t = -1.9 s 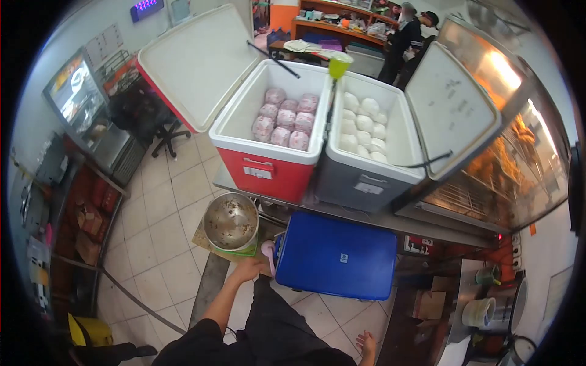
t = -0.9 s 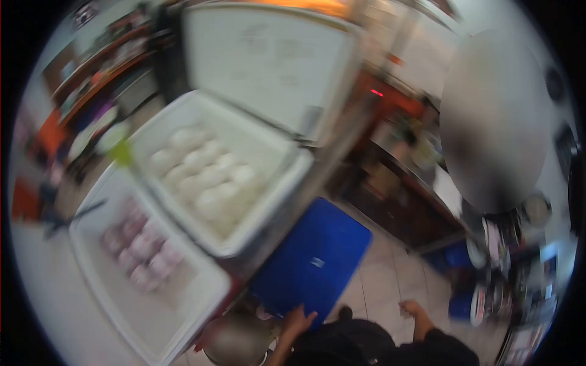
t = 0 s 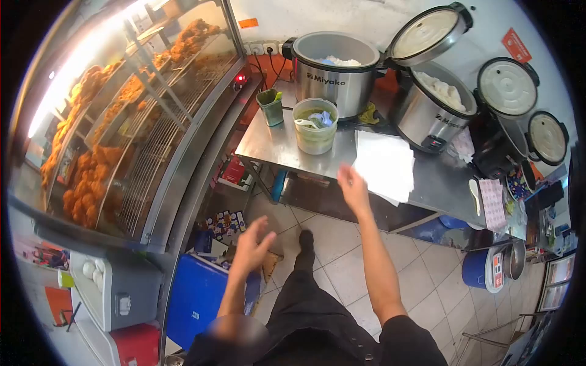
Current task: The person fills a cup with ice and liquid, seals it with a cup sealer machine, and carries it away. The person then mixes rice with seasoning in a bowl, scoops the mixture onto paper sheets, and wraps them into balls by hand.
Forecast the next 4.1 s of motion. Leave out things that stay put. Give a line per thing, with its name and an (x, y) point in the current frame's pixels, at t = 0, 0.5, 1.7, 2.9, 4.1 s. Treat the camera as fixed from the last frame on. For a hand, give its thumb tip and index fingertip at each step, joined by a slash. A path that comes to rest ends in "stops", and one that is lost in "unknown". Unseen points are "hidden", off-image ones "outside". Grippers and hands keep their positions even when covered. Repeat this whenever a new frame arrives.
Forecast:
white rice paddle: (306, 123) (306, 123) (306, 123) (306, 123) (305, 110)
blue plastic scoop: (321, 119) (322, 91) (324, 75) stops
blue plastic scoop: (327, 61) (327, 61) (329, 73) (336, 65) (352, 51)
left hand: (274, 235)/(266, 219) (295, 99)/(294, 97) (297, 72)/(286, 61) (307, 67)/(290, 59) (310, 122)/(309, 121)
right hand: (339, 174)/(342, 166) (335, 101)/(337, 100) (334, 72)/(337, 72) (335, 56)/(339, 63) (346, 47)/(348, 49)

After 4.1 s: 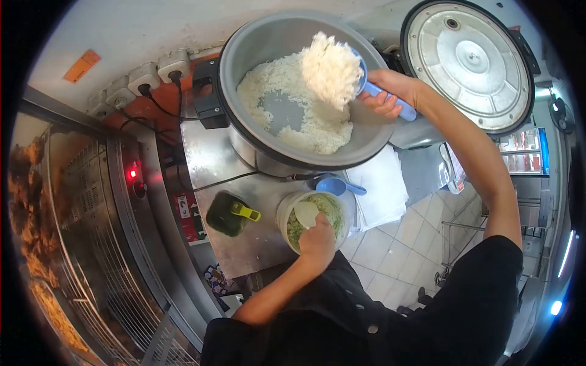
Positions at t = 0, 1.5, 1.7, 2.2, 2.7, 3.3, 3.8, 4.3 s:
white rice paddle: (308, 217) (285, 207) stops
blue plastic scoop: (361, 82) (271, 106) (264, 113) (309, 140) (290, 152) (325, 143) (280, 139) (293, 167)
left hand: (325, 233)/(321, 229) (310, 174)/(239, 139) (307, 172)/(241, 137) (306, 173)/(240, 139) (306, 173)/(241, 138) (314, 170)/(242, 137) (304, 172)/(243, 140) (304, 171)/(243, 144)
right hand: (355, 78)/(369, 94) (271, 80)/(284, 85) (263, 87)/(278, 99) (299, 114)/(327, 120) (284, 126)/(310, 132) (317, 109)/(347, 113) (284, 106)/(310, 118) (292, 124)/(318, 135)

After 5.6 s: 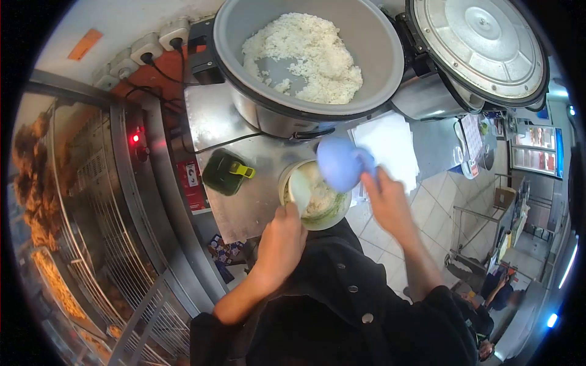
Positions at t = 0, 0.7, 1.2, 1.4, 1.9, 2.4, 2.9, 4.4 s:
white rice paddle: (299, 194) (284, 221) (284, 221) (284, 221) (284, 221) (284, 221) (284, 221) (267, 237)
blue plastic scoop: (344, 164) (280, 61) stops
square green seasoning container: (224, 172) (224, 172) (224, 172) (227, 174) (218, 202) (245, 199) (263, 189) (255, 168)
lime green measuring spoon: (241, 170) (236, 173) (234, 173) (245, 203) (224, 182) (269, 184) (284, 176) (351, 187)
left hand: (302, 224)/(293, 216) (257, 217)/(225, 213) (241, 183)/(207, 167) (236, 187)/(203, 170) (244, 210)/(178, 189) (264, 209)/(209, 177) (266, 202)/(235, 169) (243, 274)/(247, 257)
right hand: (362, 176)/(368, 173) (241, 188)/(251, 168) (227, 189)/(216, 176) (229, 215)/(212, 203) (263, 240)/(240, 241) (296, 220)/(291, 217) (317, 180)/(309, 177) (394, 203)/(386, 199)

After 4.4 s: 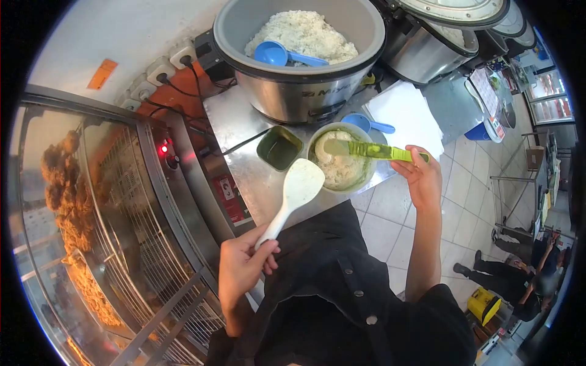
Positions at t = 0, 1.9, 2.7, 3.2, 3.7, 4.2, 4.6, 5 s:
white rice paddle: (293, 197) (292, 176) (303, 199) (331, 175) (331, 176) (329, 187) (344, 187) (333, 174)
lime green measuring spoon: (374, 151) (390, 157) (323, 133) (274, 129) stops
left hand: (274, 241)/(277, 225) (269, 219)/(270, 203) (280, 241)/(284, 226) (338, 226)/(339, 213) (325, 186)/(304, 158) (330, 194)/(303, 167) stops
right hand: (416, 149)/(408, 148) (420, 152)/(414, 152) (337, 122)/(337, 120) (338, 187)/(332, 192) (354, 182)/(353, 179) (354, 190)/(353, 189) (361, 186)/(365, 184) (347, 176)/(346, 174)

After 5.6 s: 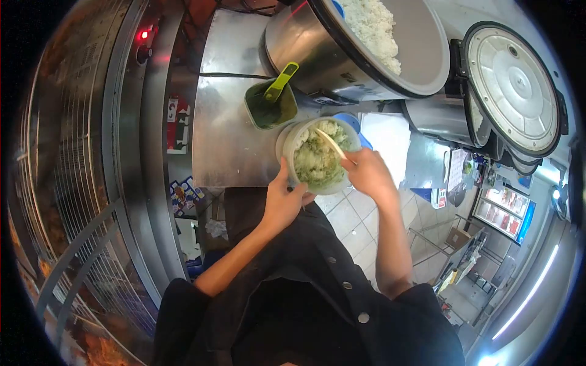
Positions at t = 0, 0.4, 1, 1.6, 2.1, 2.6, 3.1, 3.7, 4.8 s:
round translucent plastic mixing tub: (320, 156) (320, 155) (313, 169) (313, 172) (316, 168) (318, 162) stops
white rice paddle: (331, 144) (324, 158) (334, 149) (309, 172) (336, 150) (307, 172) (309, 174) (314, 153) (312, 153)
left hand: (305, 183)/(284, 156) (299, 171)/(286, 142) (271, 190)/(270, 169) (289, 173)/(277, 140) (306, 192)/(313, 189) (304, 188)/(312, 179) (306, 189)/(312, 183) (310, 193)/(316, 175) (302, 189)/(312, 182)
right hand: (339, 165)/(340, 165) (333, 173)/(337, 176) (353, 168)/(353, 166) (324, 190)/(326, 193) (337, 172)/(340, 172) (322, 188)/(327, 189) (324, 191)/(331, 192) (325, 173)/(330, 176) (327, 171)/(330, 174)

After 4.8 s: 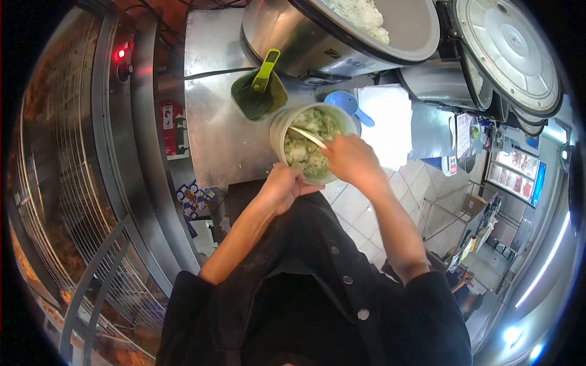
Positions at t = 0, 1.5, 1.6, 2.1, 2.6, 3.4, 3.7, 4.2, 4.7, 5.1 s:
white rice paddle: (309, 137) (324, 129) (300, 135) (318, 134) (325, 155) (317, 124) (342, 134) (321, 139) (261, 166) (274, 161)
blue plastic scoop: (347, 105) (347, 105) (347, 105) (347, 105) (347, 105) (347, 105) (347, 105) (350, 104) (335, 123) (306, 140)
left hand: (304, 175)/(314, 167) (306, 171)/(315, 161) (307, 170)/(316, 160) (304, 167)/(314, 159) (305, 169)/(313, 160) (303, 166)/(311, 156) (286, 170)/(274, 166) (327, 144)/(302, 132) (293, 167)/(275, 159) (295, 162)/(295, 165)
right hand: (327, 153)/(331, 156) (340, 146)/(343, 148) (314, 150)/(316, 148) (331, 146)/(340, 146) (343, 162)/(351, 162) (325, 140)/(334, 143) (391, 131)/(386, 131) (364, 131)/(362, 123) (378, 142)/(368, 114) (336, 143)/(333, 138)

